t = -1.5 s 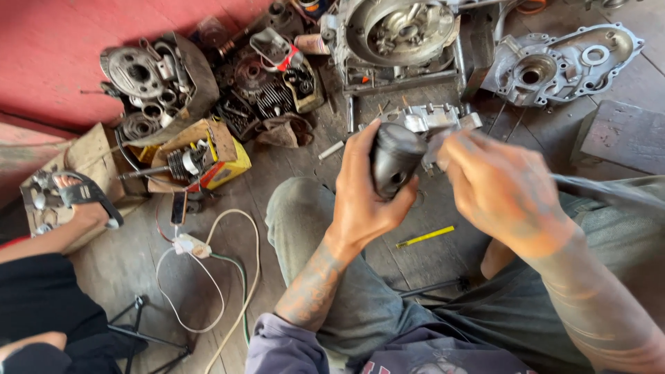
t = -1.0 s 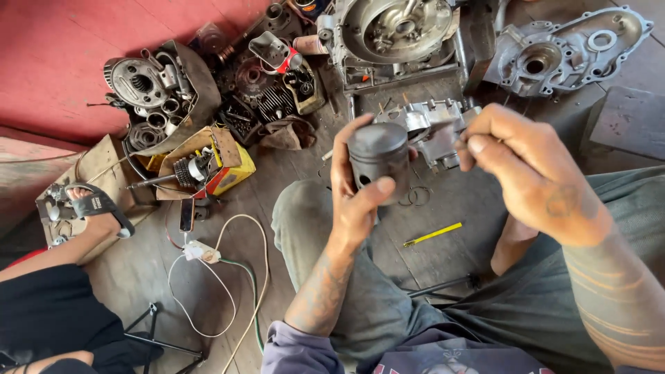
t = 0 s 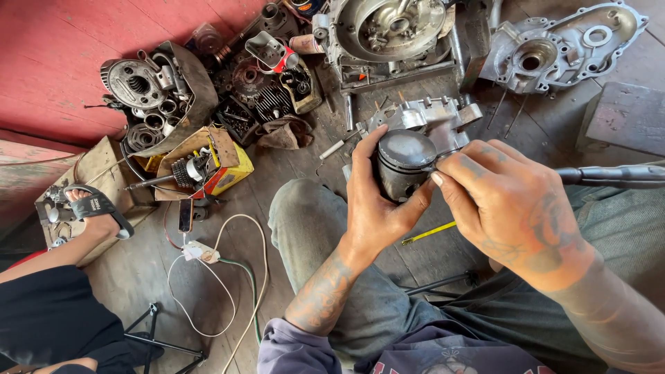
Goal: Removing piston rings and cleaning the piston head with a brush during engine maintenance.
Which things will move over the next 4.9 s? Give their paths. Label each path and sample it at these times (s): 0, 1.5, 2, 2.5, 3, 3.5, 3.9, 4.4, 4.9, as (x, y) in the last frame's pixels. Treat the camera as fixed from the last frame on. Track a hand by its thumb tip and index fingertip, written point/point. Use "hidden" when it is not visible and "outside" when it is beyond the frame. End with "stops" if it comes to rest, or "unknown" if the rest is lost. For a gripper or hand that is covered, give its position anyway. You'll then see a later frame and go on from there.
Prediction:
metal piston: (405, 164) (404, 169) (397, 166) (363, 196) (386, 168) (391, 171) (388, 170) (381, 172) (391, 172)
black-handled pointed file: (582, 176) (554, 186) (560, 216) (583, 156) (544, 181) (544, 195) (545, 189) (586, 165) (561, 182)
left hand: (430, 184)/(382, 129) (425, 191)/(381, 134) (421, 178)/(369, 139) (400, 214)/(324, 168) (411, 185)/(362, 134) (411, 191)/(365, 136) (413, 188)/(365, 134) (410, 194)/(351, 139) (416, 191)/(370, 137)
right hand: (445, 170)/(450, 177) (432, 191)/(439, 193) (427, 188)/(438, 190) (470, 117)/(489, 128) (417, 181)/(425, 185) (418, 192)/(428, 193) (418, 179)/(431, 185) (461, 131)/(468, 137) (428, 185)/(436, 189)

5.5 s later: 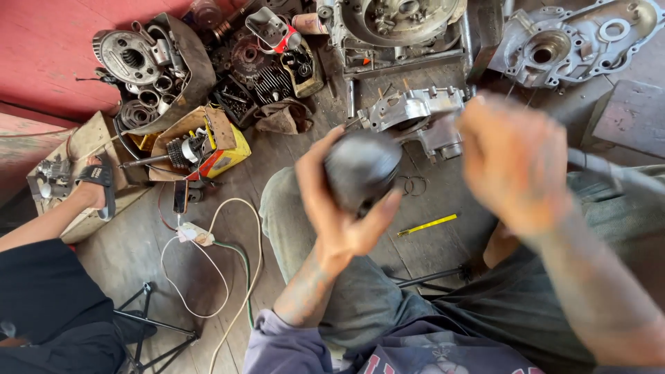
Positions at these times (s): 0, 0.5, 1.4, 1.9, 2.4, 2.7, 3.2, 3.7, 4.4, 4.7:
metal piston: (363, 171) (367, 163) (361, 158) (379, 169) (360, 164) (377, 164) (382, 159) (360, 172) (341, 214) (350, 185)
black-handled pointed file: (592, 164) (553, 190) (566, 179) (552, 204) (545, 177) (537, 186) (533, 179) (558, 162) (584, 141) (575, 169)
left hand: (394, 196)/(338, 136) (395, 182)/(343, 126) (388, 174)/(336, 123) (404, 190)/(353, 134) (383, 184)/(337, 129) (403, 183)/(354, 131) (403, 178)/(369, 128) (347, 189)/(373, 129) (325, 253)/(351, 165) (323, 196)/(375, 144)
right hand: (468, 127)/(468, 133) (411, 177)/(422, 183) (433, 151)/(444, 159) (415, 187)/(424, 194) (443, 127)/(454, 140) (411, 170)/(420, 172) (414, 158)/(425, 168) (426, 144)/(443, 155) (473, 119)/(479, 122) (439, 148)/(450, 155)

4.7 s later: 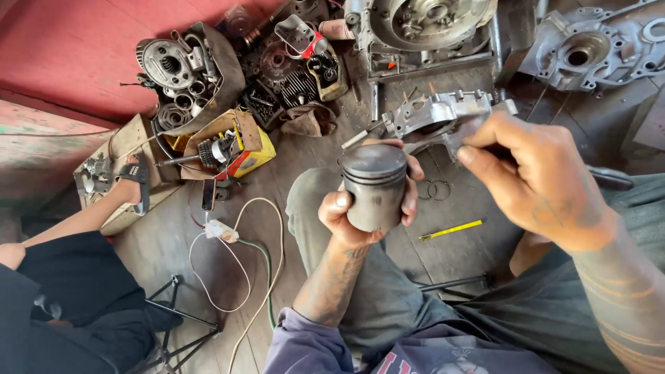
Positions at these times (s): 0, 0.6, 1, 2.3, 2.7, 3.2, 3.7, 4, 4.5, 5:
metal piston: (375, 187) (381, 171) (356, 169) (320, 193) (329, 178) (338, 77) (368, 96) (373, 100) (382, 103) (385, 103)
black-handled pointed file: (605, 177) (523, 239) (513, 209) (470, 215) stops
yellow toothbrush: (452, 230) (452, 230) (452, 230) (437, 226) (419, 140) (483, 9) (393, 57) (381, 69) (410, 54) (357, 103)
left hand: (349, 196)/(401, 148) (347, 172)/(411, 129) (331, 169)/(373, 129) (297, 186)/(325, 162) (311, 167)/(333, 161) (309, 61)/(338, 27) (345, 75)/(367, 53) (352, 81)/(372, 61) (363, 85)/(382, 62) (357, 90)/(372, 60)
right hand: (465, 153)/(476, 160) (482, 127)/(484, 128) (468, 197)/(467, 194) (453, 221)/(441, 212) (443, 137)/(439, 142) outside/(498, 35) (419, 72)/(466, 59) (417, 82)/(468, 66) (437, 72)/(479, 60) (393, 116)/(445, 95)

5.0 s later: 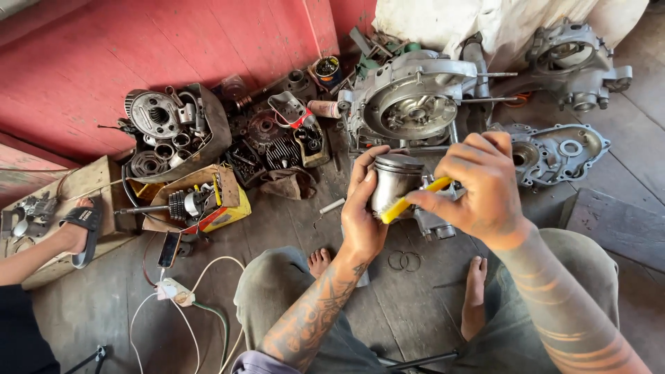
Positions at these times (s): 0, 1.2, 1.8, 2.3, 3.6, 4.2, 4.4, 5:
metal piston: (395, 185) (396, 192) (390, 194) (392, 202) (391, 195) (392, 197) (390, 196) (384, 195)
yellow toothbrush: (418, 197) (433, 187) (433, 169) (446, 167) (448, 161) (446, 170) (445, 165) (437, 174)
left hand: (373, 173)/(386, 150) (379, 190)/(383, 164) (378, 190)/(372, 171) (375, 197)/(381, 176) (378, 195)/(379, 175) (368, 200)/(380, 177) (357, 213)/(378, 171) (357, 217)/(375, 174)
right hand: (405, 198)/(445, 185) (417, 186)/(449, 182) (423, 163)/(446, 172) (440, 160)/(453, 170) (439, 153)/(466, 162) (437, 171)/(464, 171) (434, 161)/(468, 166) (428, 175)/(459, 173)

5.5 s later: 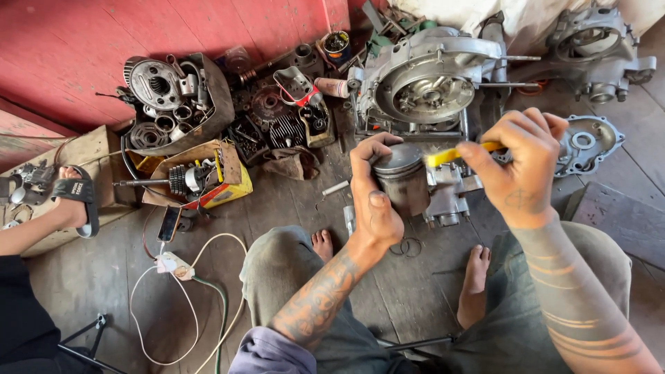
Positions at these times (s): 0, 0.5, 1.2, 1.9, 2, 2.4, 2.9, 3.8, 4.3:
metal piston: (402, 181) (407, 182) (408, 176) (407, 179) (405, 177) (407, 178) (407, 178) (407, 172) (408, 169)
yellow toothbrush: (465, 151) (474, 147) (466, 151) (459, 159) (466, 145) (457, 160) (454, 162) (464, 149) (452, 158)
left hand: (377, 198)/(390, 153) (422, 195)/(396, 152) (424, 185)/(395, 145) (417, 187)/(389, 146) (416, 183)/(386, 143) (418, 184)/(387, 147) (418, 186)/(389, 146) (419, 183)/(387, 148) (423, 183)/(387, 150)
right hand: (458, 145)/(485, 157) (467, 136)/(485, 156) (463, 144)/(473, 155) (454, 154)/(468, 164) (459, 135)/(475, 155) (450, 152)/(473, 168) (446, 157)/(475, 167) (458, 144)/(479, 152) (441, 158)/(472, 160)

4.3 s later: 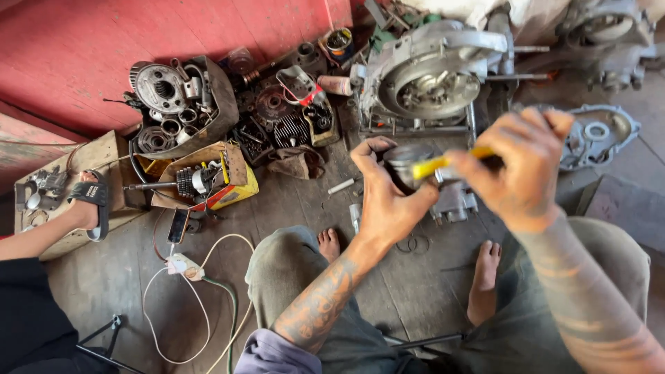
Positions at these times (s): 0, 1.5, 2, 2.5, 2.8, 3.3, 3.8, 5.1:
metal piston: (410, 170) (409, 176) (415, 183) (416, 187) (420, 184) (407, 158) (416, 160) (418, 156)
yellow toothbrush: (455, 159) (462, 165) (468, 164) (458, 167) (470, 152) (465, 149) (470, 147) (456, 161)
left hand: (426, 185)/(388, 151) (424, 192)/(380, 158) (424, 192)/(391, 147) (406, 186)/(388, 150) (410, 182)/(387, 146) (387, 148)/(391, 124) (421, 176)/(397, 120) (437, 181)/(395, 125)
right hand: (444, 159)/(476, 160) (459, 161)/(473, 164) (464, 158)/(474, 165) (456, 162)/(465, 171) (468, 146)/(478, 158) (460, 143)/(479, 152) (467, 142)/(484, 152) (446, 163)/(475, 160)

